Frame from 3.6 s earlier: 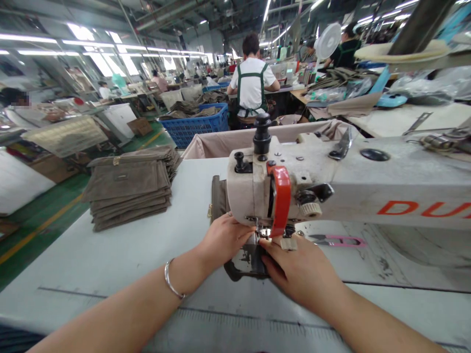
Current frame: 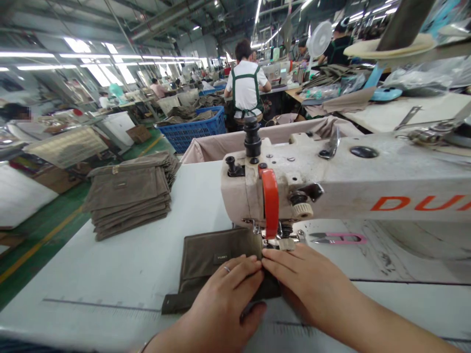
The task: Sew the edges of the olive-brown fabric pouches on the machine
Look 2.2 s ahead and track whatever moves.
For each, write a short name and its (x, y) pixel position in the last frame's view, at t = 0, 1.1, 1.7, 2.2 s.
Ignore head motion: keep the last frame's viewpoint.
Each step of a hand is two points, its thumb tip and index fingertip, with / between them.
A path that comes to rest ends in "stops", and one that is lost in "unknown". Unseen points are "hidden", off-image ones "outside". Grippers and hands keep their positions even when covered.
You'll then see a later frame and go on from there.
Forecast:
olive-brown fabric pouch: (221, 267) (231, 218) (222, 235) (223, 223)
left hand: (258, 301)/(270, 275) (241, 245)/(250, 240) (260, 255)/(265, 255) (257, 239)/(261, 240)
right hand: (280, 278)/(261, 264) (284, 247)/(286, 252) (273, 257)/(267, 260) (276, 245)/(268, 247)

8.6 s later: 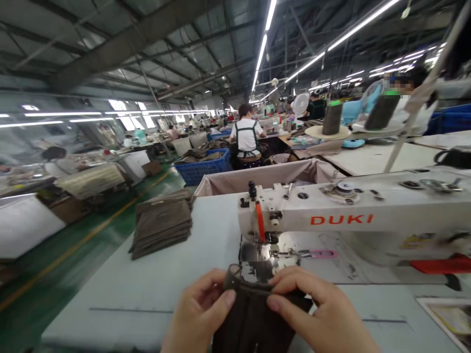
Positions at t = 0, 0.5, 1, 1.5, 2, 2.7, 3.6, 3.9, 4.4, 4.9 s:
olive-brown fabric pouch: (254, 317) (253, 319) (203, 330) (233, 266) (232, 268) (232, 266) (232, 263) (232, 261) (234, 253) (234, 254)
left hand: (241, 289)/(241, 280) (237, 295)/(235, 291) (234, 290)/(234, 291) (255, 246)/(257, 245) (258, 260)/(265, 257) (258, 263)/(263, 257) (255, 278)/(267, 267) (260, 281)/(270, 275) (259, 281)/(267, 276) (261, 284)/(269, 282)
right hand: (272, 297)/(275, 302) (274, 302)/(282, 307) (246, 342)/(232, 335) (269, 280)/(258, 273) (269, 288)/(258, 277) (274, 289)/(258, 278) (274, 302)/(261, 297) (274, 302)/(263, 300) (281, 288)/(269, 288) (280, 290)/(267, 286)

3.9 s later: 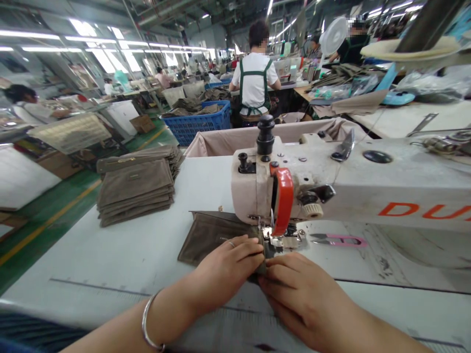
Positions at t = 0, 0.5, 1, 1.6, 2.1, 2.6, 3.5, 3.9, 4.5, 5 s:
olive-brown fabric pouch: (221, 241) (224, 232) (224, 233) (225, 215) (223, 208) (222, 211) (233, 288) (240, 274) (235, 286) (235, 278)
left hand: (256, 269)/(269, 261) (254, 269)/(266, 263) (257, 274)/(268, 271) (257, 243)/(262, 245) (255, 229)/(258, 230) (256, 230)/(259, 231) (236, 245)/(240, 228) (222, 238)/(223, 237) outside/(267, 313) (257, 349)/(276, 322)
right hand: (273, 298)/(258, 293) (284, 283)/(268, 281) (283, 284)/(265, 276) (275, 265)/(261, 247) (274, 263)/(262, 245) (275, 265)/(263, 249) (278, 275)/(267, 272) (277, 270)/(259, 258) outside outside

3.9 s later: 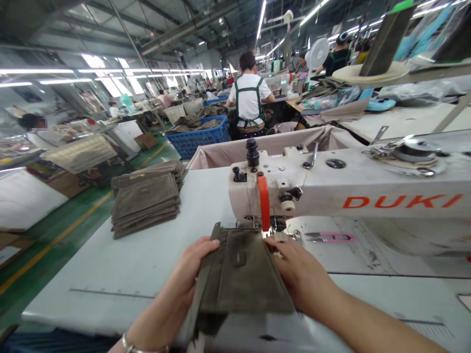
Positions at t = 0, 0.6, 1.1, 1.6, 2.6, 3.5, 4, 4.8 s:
olive-brown fabric pouch: (243, 273) (238, 283) (238, 277) (239, 277) (236, 245) (233, 210) (230, 208) (226, 265)
left hand: (225, 240)/(225, 241) (252, 350)/(267, 304) (260, 339)/(277, 314) (263, 339)/(277, 335) (256, 291)/(269, 294) (252, 238)/(261, 241) (251, 233)/(259, 233) (254, 298)/(272, 276)
right hand: (276, 267)/(259, 257) outside (286, 352)/(273, 351) outside (279, 304)/(261, 294) (272, 258)/(261, 247) (272, 255)/(263, 248) (281, 268)/(265, 263)

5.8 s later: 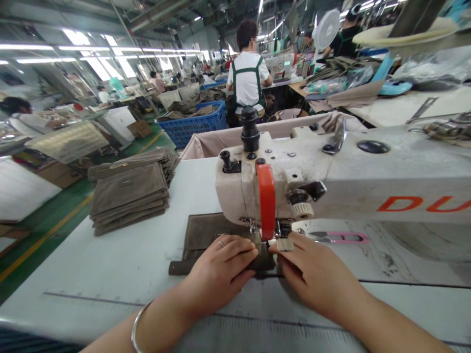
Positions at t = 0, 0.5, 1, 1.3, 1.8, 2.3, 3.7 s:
olive-brown fabric pouch: (219, 242) (220, 244) (219, 243) (219, 232) (229, 213) (220, 228) (220, 221)
left hand: (253, 270)/(262, 255) (254, 268)/(258, 254) (258, 272)/(265, 262) (256, 261)/(261, 254) (242, 244)/(250, 238) (258, 253)/(260, 251) (256, 235)/(258, 237)
right hand: (285, 259)/(270, 258) (281, 264)/(270, 264) (284, 271)/(261, 256) (281, 268)/(260, 251) (282, 248)/(278, 246) (271, 256)/(265, 259) (272, 243)/(264, 243)

